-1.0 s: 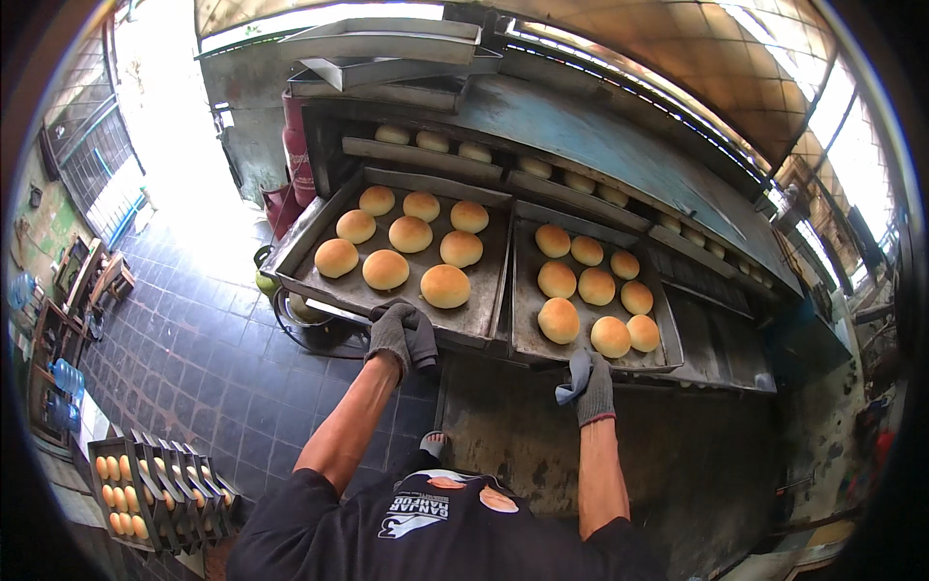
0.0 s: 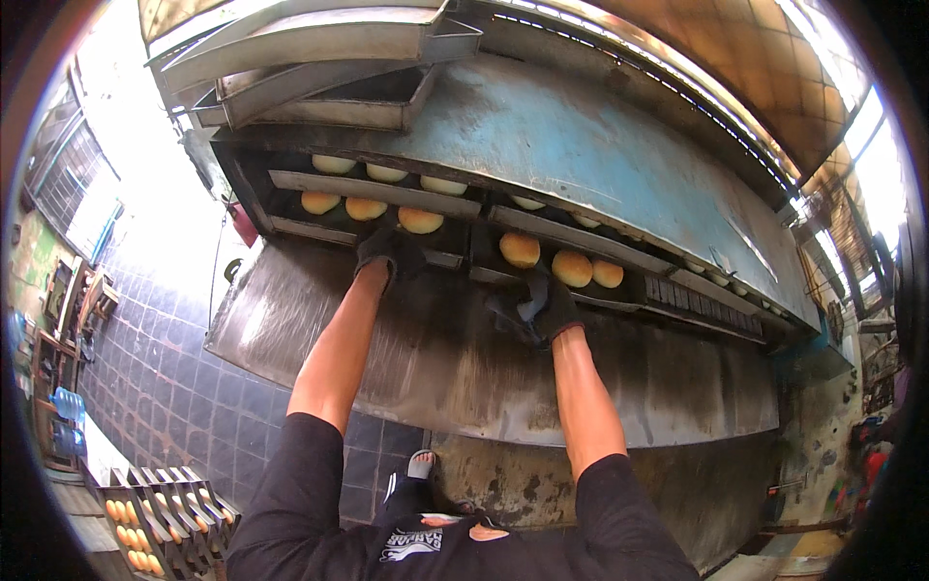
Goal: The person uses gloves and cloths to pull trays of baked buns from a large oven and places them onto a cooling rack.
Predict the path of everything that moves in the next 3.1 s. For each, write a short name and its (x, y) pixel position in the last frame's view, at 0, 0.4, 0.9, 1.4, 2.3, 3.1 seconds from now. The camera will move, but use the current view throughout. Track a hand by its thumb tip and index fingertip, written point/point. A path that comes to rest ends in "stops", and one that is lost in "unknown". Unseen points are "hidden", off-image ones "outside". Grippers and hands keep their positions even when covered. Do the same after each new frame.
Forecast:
metal tray of baked buns: (560, 270) (559, 255) (547, 249) stops
dark metal tray of baked buns: hidden hidden hidden hidden (623, 465) (707, 508)
metal tray of baked buns: hidden hidden hidden hidden (697, 449) (762, 464)
dark grey cloth: (405, 253) (394, 244) (583, 508) (623, 453) (621, 525) (678, 554)
light blue-grey cloth: (523, 305) (534, 289) (629, 530) (678, 486) (682, 505) (737, 512)
left hand: (401, 233)/(393, 233) (379, 205)/(389, 205) (590, 493)/(593, 482) (633, 440)/(635, 452) (614, 514)/(618, 516) (680, 547)/(681, 543)
right hand: (500, 297)/(513, 262) (542, 268)/(532, 260) (627, 525)/(627, 512) (679, 474)/(679, 469) (685, 491)/(678, 493) (736, 510)/(736, 504)

